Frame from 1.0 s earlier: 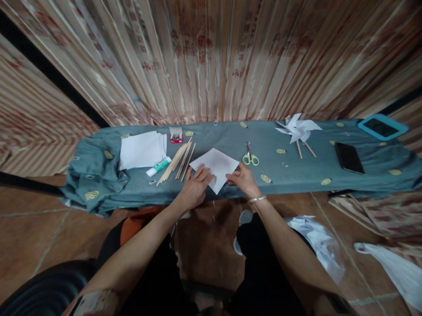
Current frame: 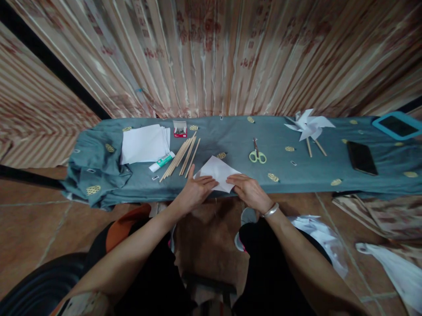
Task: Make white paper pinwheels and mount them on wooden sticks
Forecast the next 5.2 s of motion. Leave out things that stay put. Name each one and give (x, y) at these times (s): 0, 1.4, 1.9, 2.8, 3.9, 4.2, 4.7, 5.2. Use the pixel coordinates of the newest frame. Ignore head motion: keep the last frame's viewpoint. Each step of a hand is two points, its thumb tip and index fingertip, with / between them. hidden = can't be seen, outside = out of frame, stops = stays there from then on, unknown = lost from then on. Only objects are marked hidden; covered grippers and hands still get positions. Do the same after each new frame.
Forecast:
left hand: (213, 188)/(219, 185) (218, 191)/(220, 173) (218, 191)/(220, 174) (216, 194)/(219, 175) (193, 200)/(196, 182) (190, 200)/(196, 183) (186, 202)/(191, 186) (197, 189)/(199, 172)
right hand: (234, 185)/(224, 183) (227, 167)/(228, 170) (227, 167)/(229, 169) (222, 174)/(223, 164) (216, 178)/(212, 166) (205, 175)/(209, 160) (233, 172)/(236, 161) (229, 174)/(227, 168)

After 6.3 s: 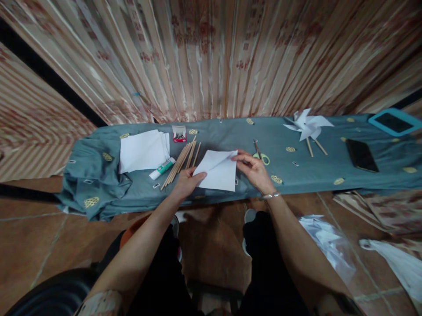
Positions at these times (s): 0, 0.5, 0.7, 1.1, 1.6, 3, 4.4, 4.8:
creased white paper square: (218, 169) (217, 158) (214, 155) (210, 152) (199, 149) (188, 135) (196, 142) (194, 140)
green-handled scissors: (259, 154) (259, 154) (258, 154) (258, 155) (258, 162) (217, 178) stops
left hand: (209, 174)/(207, 173) (208, 164)/(206, 164) (206, 162)/(204, 160) (198, 157)/(195, 155) (186, 152)/(183, 146) (178, 145)/(174, 144) (182, 147)/(179, 144) (181, 147)/(178, 144)
right hand: (235, 164)/(231, 161) (247, 156)/(244, 154) (262, 158)/(262, 154) (258, 160)/(263, 158) (257, 167)/(262, 165) (219, 189)/(211, 179) (214, 190)/(208, 180) (214, 190)/(208, 180)

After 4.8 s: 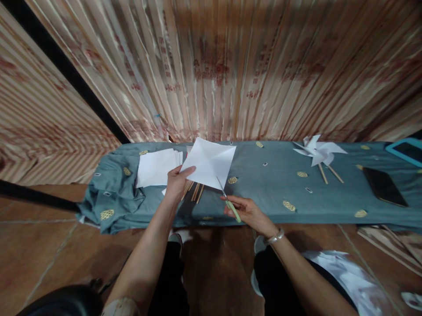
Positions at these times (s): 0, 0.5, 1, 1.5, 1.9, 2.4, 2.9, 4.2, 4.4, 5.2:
creased white paper square: (209, 162) (209, 162) (209, 162) (213, 163) (213, 163) (217, 165) (219, 167) (221, 168) (221, 168) (218, 166)
left hand: (197, 168)/(193, 164) (197, 168)/(193, 165) (197, 168)/(193, 165) (200, 169)/(198, 166) (200, 169)/(198, 166) (204, 172)/(202, 169) stops
right hand: (225, 213)/(219, 201) (225, 211)/(219, 200) (225, 211)/(219, 200) (226, 209)/(221, 198) (226, 208)/(222, 198) (228, 208)/(224, 199) (228, 207)/(225, 201) (229, 205)/(226, 203) (229, 204)/(228, 204) (229, 206)/(226, 206)

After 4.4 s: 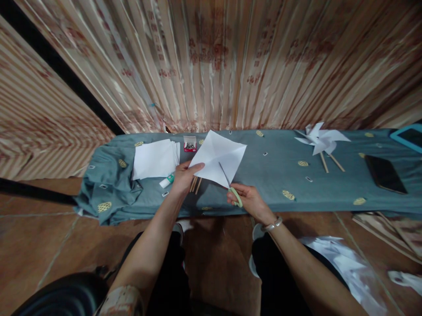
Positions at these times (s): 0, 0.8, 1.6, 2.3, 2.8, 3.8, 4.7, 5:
creased white paper square: (218, 158) (215, 156) (231, 186) (236, 165) (206, 150) (203, 150) stops
green-handled scissors: (231, 186) (230, 188) (257, 183) (258, 169) (236, 179) (217, 197) stops
left hand: (205, 165)/(203, 162) (203, 163)/(200, 160) (219, 182)/(216, 181) (239, 180)/(233, 174) (209, 161)/(202, 154) (204, 164)/(197, 157) stops
right hand: (227, 195)/(226, 194) (227, 196)/(224, 197) (249, 183)/(252, 172) (246, 172)/(251, 165) (226, 189)/(223, 184) (210, 205)/(206, 203) stops

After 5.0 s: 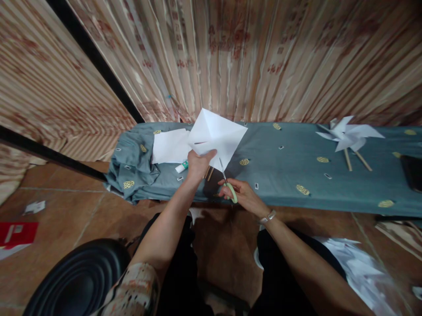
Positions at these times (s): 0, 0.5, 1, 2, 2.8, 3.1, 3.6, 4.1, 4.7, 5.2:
creased white paper square: (216, 138) (214, 138) (213, 137) (217, 139) (220, 141) (220, 143) (222, 144) (224, 144) stops
left hand: (217, 150)/(212, 146) (215, 150)/(209, 145) (214, 149)/(209, 144) (217, 151)/(212, 148) (220, 154)/(215, 147) (221, 155)/(216, 147) (223, 156)/(218, 151) (224, 157)/(219, 151) stops

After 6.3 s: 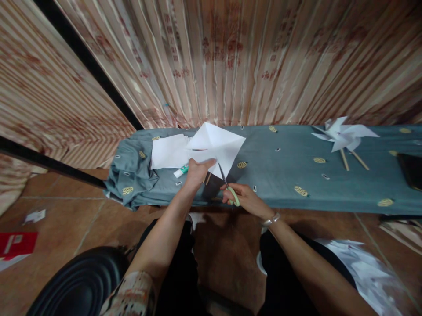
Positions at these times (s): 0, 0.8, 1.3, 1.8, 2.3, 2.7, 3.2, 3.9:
creased white paper square: (216, 148) (240, 169) (249, 154) (237, 148) (219, 139) (224, 142) stops
green-handled scissors: (228, 185) (276, 165) (280, 161) (263, 162) (246, 184) stops
left hand: (217, 160)/(211, 153) (232, 176)/(229, 170) (232, 157)/(236, 157) (229, 152)/(232, 150) (210, 146)/(214, 143) (217, 148)/(220, 145) stops
right hand: (223, 193)/(221, 195) (265, 166)/(263, 166) (264, 163)/(268, 162) (251, 163)/(253, 164) (241, 189)/(235, 188) (239, 187)/(234, 187) (240, 187)/(235, 188) (239, 189)/(237, 189)

